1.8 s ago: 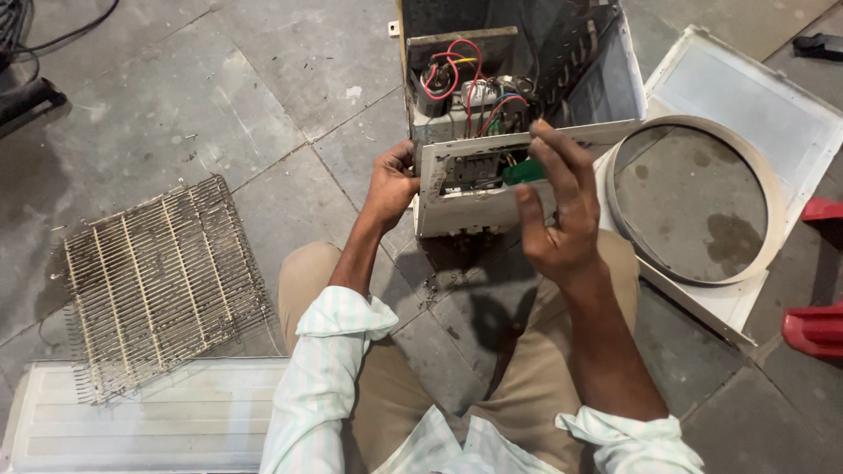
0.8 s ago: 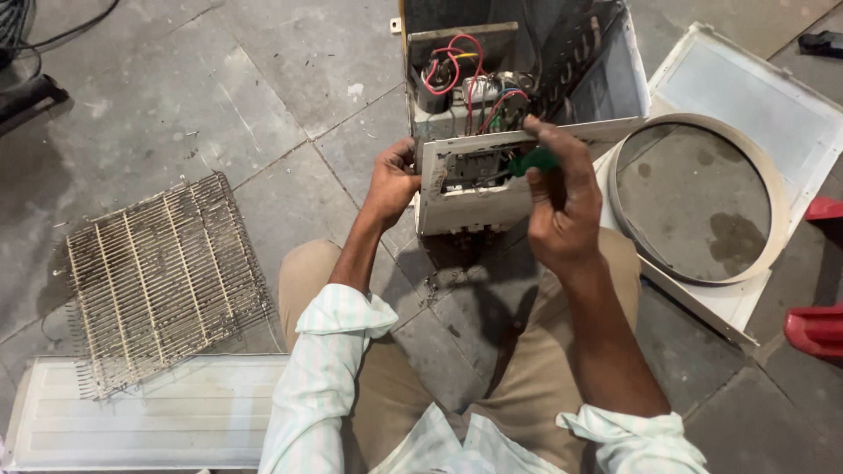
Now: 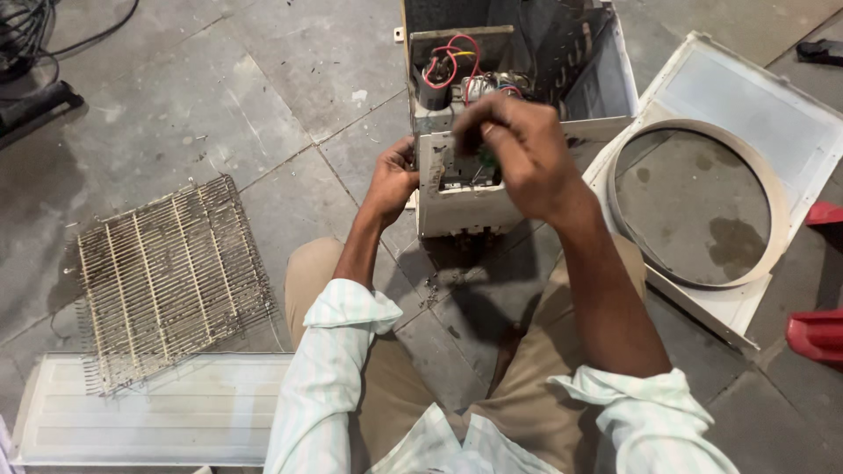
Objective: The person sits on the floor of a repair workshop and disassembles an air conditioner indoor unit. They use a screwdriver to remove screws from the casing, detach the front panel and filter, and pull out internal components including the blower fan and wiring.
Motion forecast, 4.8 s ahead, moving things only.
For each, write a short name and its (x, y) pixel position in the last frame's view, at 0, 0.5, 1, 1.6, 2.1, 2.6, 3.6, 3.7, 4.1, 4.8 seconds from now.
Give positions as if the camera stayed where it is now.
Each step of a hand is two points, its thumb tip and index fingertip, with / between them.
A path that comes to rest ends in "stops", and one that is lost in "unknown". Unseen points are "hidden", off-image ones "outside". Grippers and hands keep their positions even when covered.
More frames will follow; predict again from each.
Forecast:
green-handled screwdriver: (487, 157) (496, 152) (504, 148) (500, 159) (525, 165) (521, 169) (523, 167) (522, 167) (522, 169) (530, 162)
left hand: (439, 171)/(439, 147) (441, 179)/(437, 160) (441, 174)/(440, 150) (440, 181)/(437, 159) (440, 187)/(437, 165) (439, 180)/(436, 146) (476, 199)/(471, 188) stops
right hand: (492, 125)/(467, 127) (500, 117)/(474, 98) (505, 120)/(487, 115) (502, 151)/(518, 152) (550, 137)/(557, 172) (551, 113)/(559, 155) (568, 93)/(568, 137) (569, 94)/(569, 137) (568, 96)/(569, 140) (615, 74)/(581, 123)

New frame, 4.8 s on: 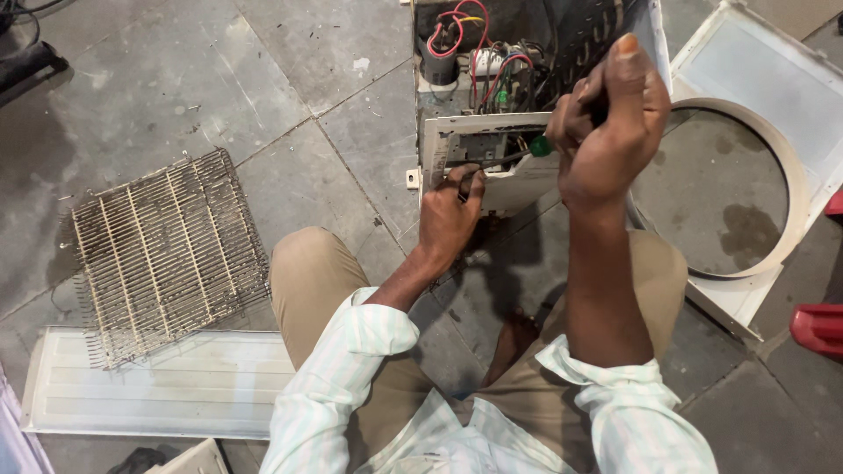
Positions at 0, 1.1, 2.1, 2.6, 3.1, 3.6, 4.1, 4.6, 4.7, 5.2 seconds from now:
green-handled screwdriver: (540, 146) (545, 151) (501, 141) (498, 140) (495, 136) (498, 140) (500, 143) (506, 142) (507, 142) (513, 142)
left hand: (479, 176)/(473, 168) (485, 177)/(471, 168) (488, 173)/(486, 153) (485, 165)/(489, 144) (483, 165)/(492, 142) (486, 152)/(497, 135) (480, 156)/(494, 138) (480, 151)/(492, 138) (482, 152)/(495, 138) (485, 160)/(501, 143)
right hand: (639, 51)/(597, 105) (644, 54)/(599, 102) (525, 39)/(517, 67) (559, 28)/(541, 54) (578, 25)/(557, 49) (554, 15)/(546, 34) (504, 53)/(517, 98) (548, 6)/(520, 68) (544, 6)/(523, 68) (507, 67)/(526, 111)

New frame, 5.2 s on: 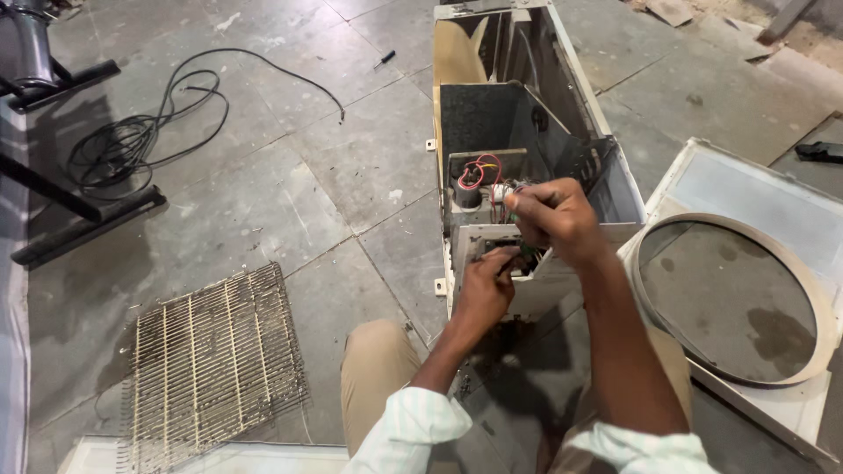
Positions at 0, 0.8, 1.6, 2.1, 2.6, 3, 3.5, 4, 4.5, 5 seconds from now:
green-handled screwdriver: (529, 250) (545, 253) (614, 351) (618, 341) (620, 336) (625, 337) (624, 335) (624, 333) (627, 339) (608, 328)
left hand: (507, 267)/(519, 253) (516, 266)/(526, 250) (456, 414)/(450, 403) (456, 377)/(450, 369) (477, 363)/(472, 357) (528, 375)/(529, 370) (528, 369)/(538, 375) (521, 357)/(531, 359) (523, 364)/(533, 365) (523, 380)/(519, 368)
right hand: (519, 198)/(537, 228) (568, 202)/(563, 224) (624, 310)/(625, 335) (630, 299)/(628, 324) (632, 295)/(629, 317) (649, 297)/(642, 320) (666, 295)/(662, 319) (664, 294)/(660, 318) (670, 301)/(664, 326) (667, 302)/(636, 300)

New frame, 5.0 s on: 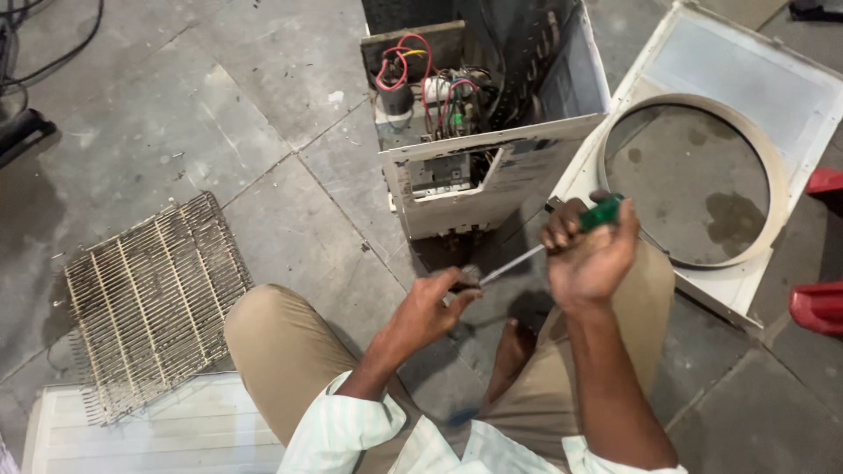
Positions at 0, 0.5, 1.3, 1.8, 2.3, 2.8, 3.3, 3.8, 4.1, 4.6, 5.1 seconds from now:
green-handled screwdriver: (560, 238) (535, 215) (508, 158) (506, 169) (516, 177) (523, 184) (521, 185) hidden hidden hidden hidden
small metal screw: (477, 284) (444, 248) (432, 195) (431, 197) (430, 201) hidden hidden hidden hidden hidden hidden
left hand: (474, 295)/(470, 283) (449, 254)/(438, 243) (435, 206)/(425, 202) (440, 208)/(427, 204) (430, 209)/(422, 191) (432, 214)/(423, 196) (436, 212)/(424, 194) (437, 219)/(423, 224) (439, 220)/(429, 223) (446, 228)/(433, 225) (440, 219)/(432, 207)
right hand: (625, 205)/(591, 205) (575, 200)/(604, 173) (546, 142)/(585, 111) (542, 157)/(581, 132) (554, 167)/(591, 143) (571, 177)/(607, 153) (576, 184)/(604, 167) (599, 204)/(602, 224) (612, 205)/(604, 224) (638, 224)/(626, 235) (629, 199)/(620, 210)

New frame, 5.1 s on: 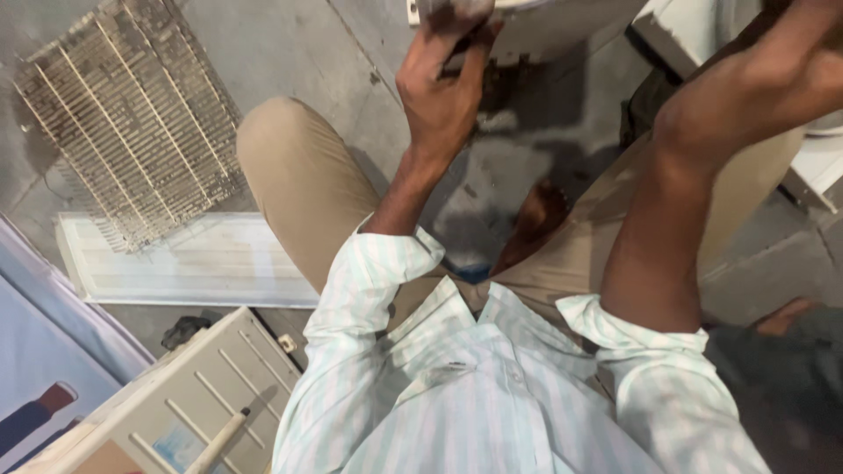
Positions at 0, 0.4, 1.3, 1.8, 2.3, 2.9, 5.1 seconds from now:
left hand: (486, 32)/(477, 10) (480, 23)/outside (475, 15)/outside (478, 29)/outside (471, 4)/outside (484, 7)/outside outside
right hand: (822, 12)/(783, 34) outside outside outside outside outside outside

